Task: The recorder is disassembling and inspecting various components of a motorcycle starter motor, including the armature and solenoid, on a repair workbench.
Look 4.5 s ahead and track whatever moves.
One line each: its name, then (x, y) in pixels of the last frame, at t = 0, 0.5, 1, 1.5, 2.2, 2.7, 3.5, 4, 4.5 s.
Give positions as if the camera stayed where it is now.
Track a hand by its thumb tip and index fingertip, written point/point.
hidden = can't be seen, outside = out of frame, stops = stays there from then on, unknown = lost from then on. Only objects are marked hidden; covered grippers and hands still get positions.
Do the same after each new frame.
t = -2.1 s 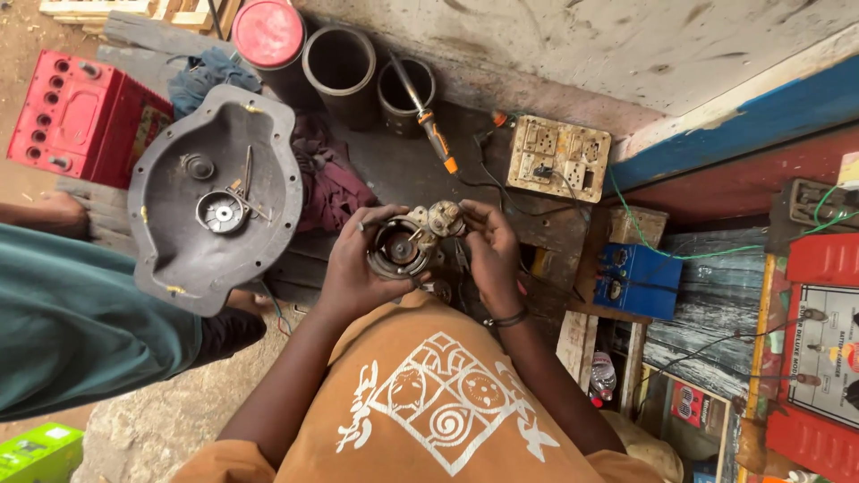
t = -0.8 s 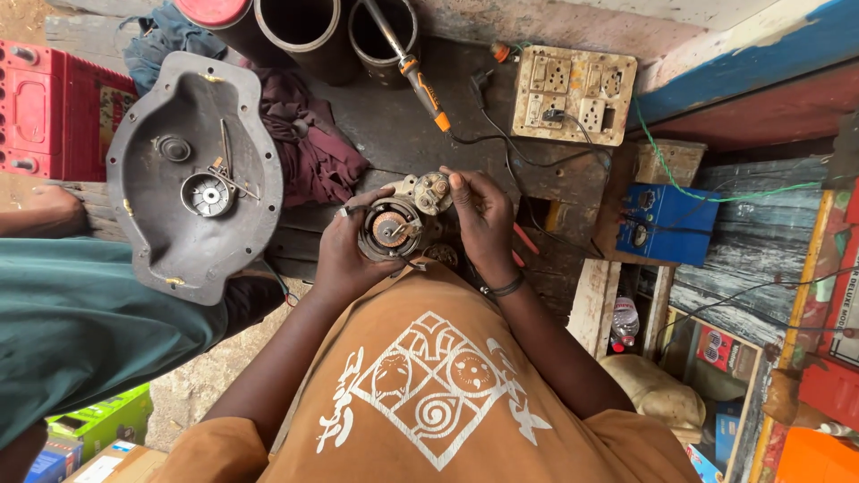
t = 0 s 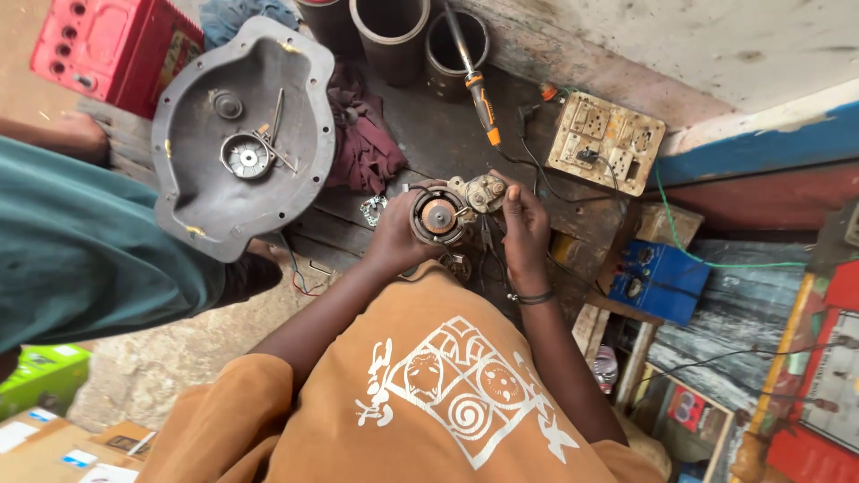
metal starter motor with solenoid: (451, 211) (452, 213) (456, 210) (452, 215) (405, 200) stops
left hand: (453, 245)/(442, 190) (446, 247)/(443, 187) (452, 246)/(444, 185) (438, 213)/(437, 168) (479, 203)/(473, 196) (481, 203)/(471, 200) (466, 181)/(462, 171) (409, 173)/(407, 165) (488, 305)/(499, 289)
right hand: (510, 184)/(494, 173) (510, 202)/(500, 190) (512, 204)/(512, 193) (484, 228)/(482, 230) (491, 218)/(489, 232) (493, 214)/(494, 236) (504, 223)/(500, 245) (476, 281)/(482, 303) (352, 297)/(364, 290)

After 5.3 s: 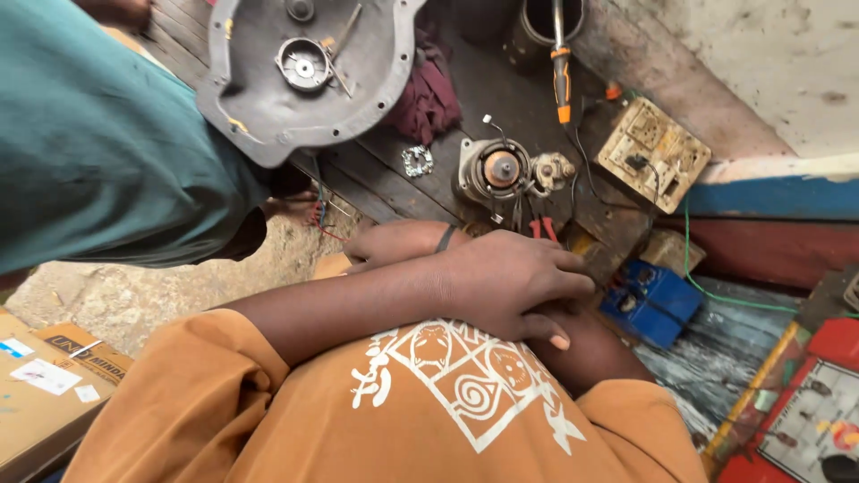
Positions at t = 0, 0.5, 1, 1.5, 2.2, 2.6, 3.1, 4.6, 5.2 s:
small round metal brush holder plate: (417, 161) (417, 161) (417, 161) (417, 161) (417, 161) (436, 134) (408, 155) (577, 157) (593, 162)
left hand: (555, 345)/(588, 300) (551, 307)/(554, 267) (556, 320)/(544, 289) (559, 317)/(535, 288) (390, 113)/(394, 109) (370, 163)/(371, 160) (367, 184)/(372, 180) (499, 189)/(504, 206) (503, 186)/(508, 201)
right hand: (378, 247)/(385, 237) (333, 245)/(342, 231) (357, 246)/(368, 235) (361, 245)/(366, 231) (395, 223)/(398, 184) (407, 195)/(426, 160) (413, 181)/(415, 165) (529, 198)/(554, 154) (530, 195)/(539, 161)

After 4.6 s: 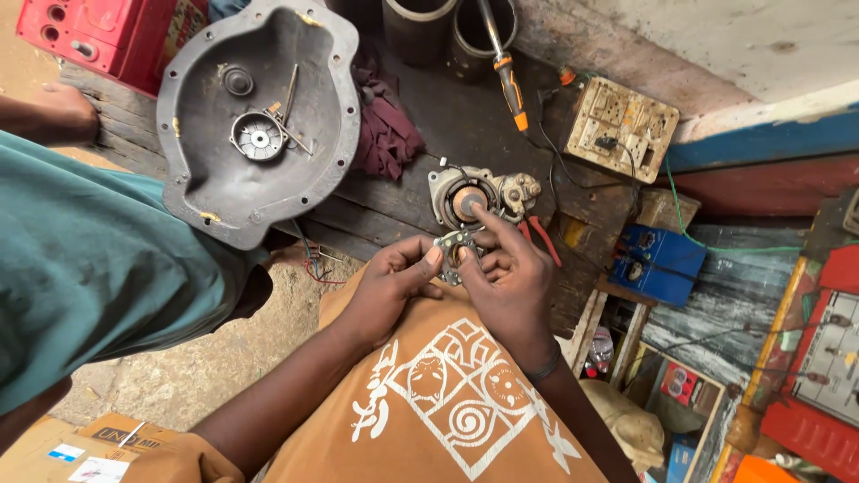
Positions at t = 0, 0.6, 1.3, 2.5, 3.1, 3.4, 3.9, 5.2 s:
small round metal brush holder plate: (456, 254) (462, 259) (466, 259) (467, 262) (473, 268) (472, 265) (456, 276) (425, 265)
left hand: (436, 251)/(447, 264) (436, 249)/(448, 260) (445, 247)/(445, 265) (461, 248)/(461, 265) (474, 269)/(468, 275) (475, 265)/(467, 273) (467, 271)/(458, 278) (432, 276)/(438, 261)
right hand: (466, 254)/(478, 207) (464, 253)/(464, 219) (470, 259)/(472, 221) (480, 260)/(502, 224) (484, 262)/(498, 229) (481, 259)/(495, 234) (489, 270)/(609, 239) (458, 253)/(460, 226)

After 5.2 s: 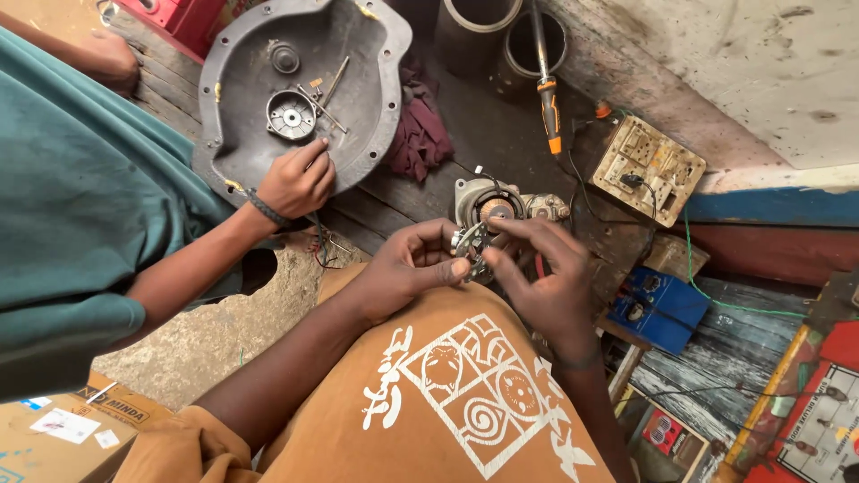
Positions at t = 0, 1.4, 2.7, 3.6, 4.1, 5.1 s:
small round metal brush holder plate: (472, 247) (501, 242) (506, 207) (502, 204) (500, 203) (492, 212)
left hand: (463, 265)/(469, 252) (488, 250)/(485, 250) (497, 207)/(485, 187) (490, 203)/(471, 191) (490, 202)/(469, 200) (479, 215)/(458, 199)
right hand: (490, 246)/(497, 219) (511, 247)/(521, 221) (517, 217)/(519, 195) (516, 212)/(535, 187) (517, 207)/(524, 190) (510, 216)/(514, 185)

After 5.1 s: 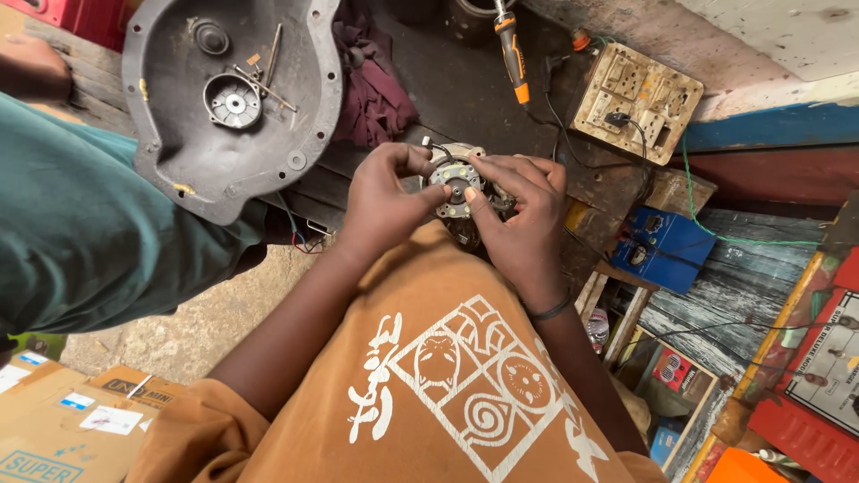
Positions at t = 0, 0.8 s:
metal starter motor with solenoid: (467, 180) (488, 194)
small round metal brush holder plate: (455, 189) (464, 163)
left hand: (444, 192)/(419, 177) (448, 151)/(462, 105)
right hand: (472, 194)/(474, 160) (507, 199)/(517, 168)

